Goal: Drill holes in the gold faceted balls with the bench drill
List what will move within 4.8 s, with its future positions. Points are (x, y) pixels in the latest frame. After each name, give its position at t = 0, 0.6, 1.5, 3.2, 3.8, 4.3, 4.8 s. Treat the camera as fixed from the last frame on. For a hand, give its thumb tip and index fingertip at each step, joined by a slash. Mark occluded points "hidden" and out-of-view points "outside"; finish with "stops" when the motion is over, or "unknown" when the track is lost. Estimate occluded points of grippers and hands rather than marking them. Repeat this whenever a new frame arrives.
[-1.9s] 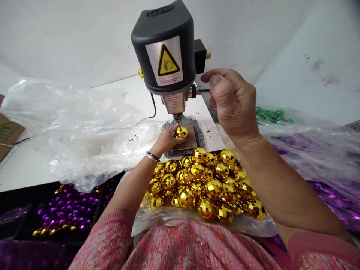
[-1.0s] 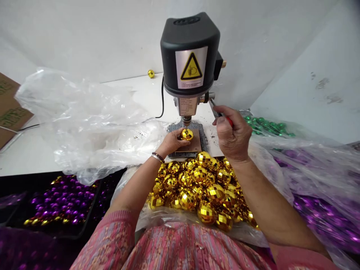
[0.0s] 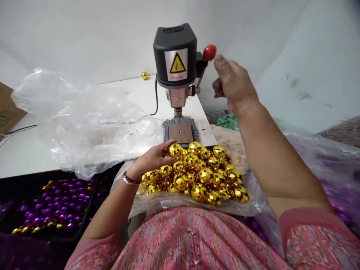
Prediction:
clear plastic bag of gold faceted balls: (192, 178) (192, 178) (191, 180) (196, 183) (201, 186) (200, 169) (199, 179)
pink plastic chair: hidden hidden hidden hidden (286, 252) (286, 252) outside
left hand: (176, 160)/(177, 141) (150, 172)/(147, 161) (157, 172)/(157, 161) unknown
right hand: (214, 56)/(207, 71) (231, 143)/(235, 137) (227, 142)/(225, 144) (220, 158)/(216, 161) (266, 162)/(262, 169) (212, 160)/(208, 164) outside

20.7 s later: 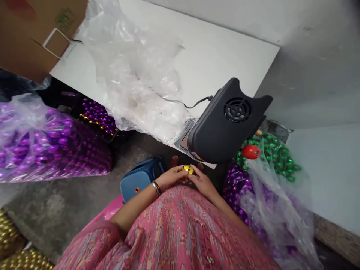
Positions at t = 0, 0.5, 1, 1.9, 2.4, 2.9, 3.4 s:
gold faceted ball: (188, 170) (192, 161) (190, 142) (193, 137) (192, 138) (194, 142) hidden
drill feed lever with red knob: (250, 152) (250, 152) (250, 152) (250, 152) (250, 152) (250, 152) (237, 158)
left hand: (190, 172)/(192, 171) (194, 171)/(192, 154) (192, 143)/(189, 140) (196, 141)/(192, 136) (194, 144)/(192, 136) (195, 145)/(194, 141) (195, 144)/(195, 138)
right hand: (189, 175)/(189, 164) (193, 168)/(193, 155) (195, 176)/(193, 174) (196, 197)/(193, 196) (204, 196)/(200, 195) (287, 159)/(263, 140) (236, 156)/(231, 158)

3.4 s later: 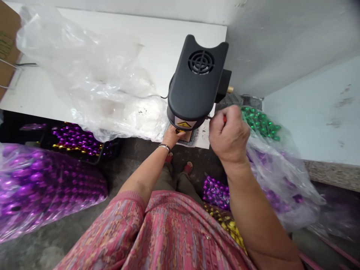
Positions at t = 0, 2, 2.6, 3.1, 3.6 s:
gold faceted ball: hidden hidden (210, 155) (259, 207) outside
drill feed lever with red knob: (218, 119) (220, 107) (215, 104) hidden hidden
left hand: (183, 132)/(181, 126) (182, 137)/(179, 132) (204, 163)/(210, 147) (247, 208)/(261, 201) outside/(313, 265)
right hand: (216, 114)/(214, 121) (226, 85)/(215, 105) (216, 160)/(216, 145) (268, 215)/(262, 200) outside

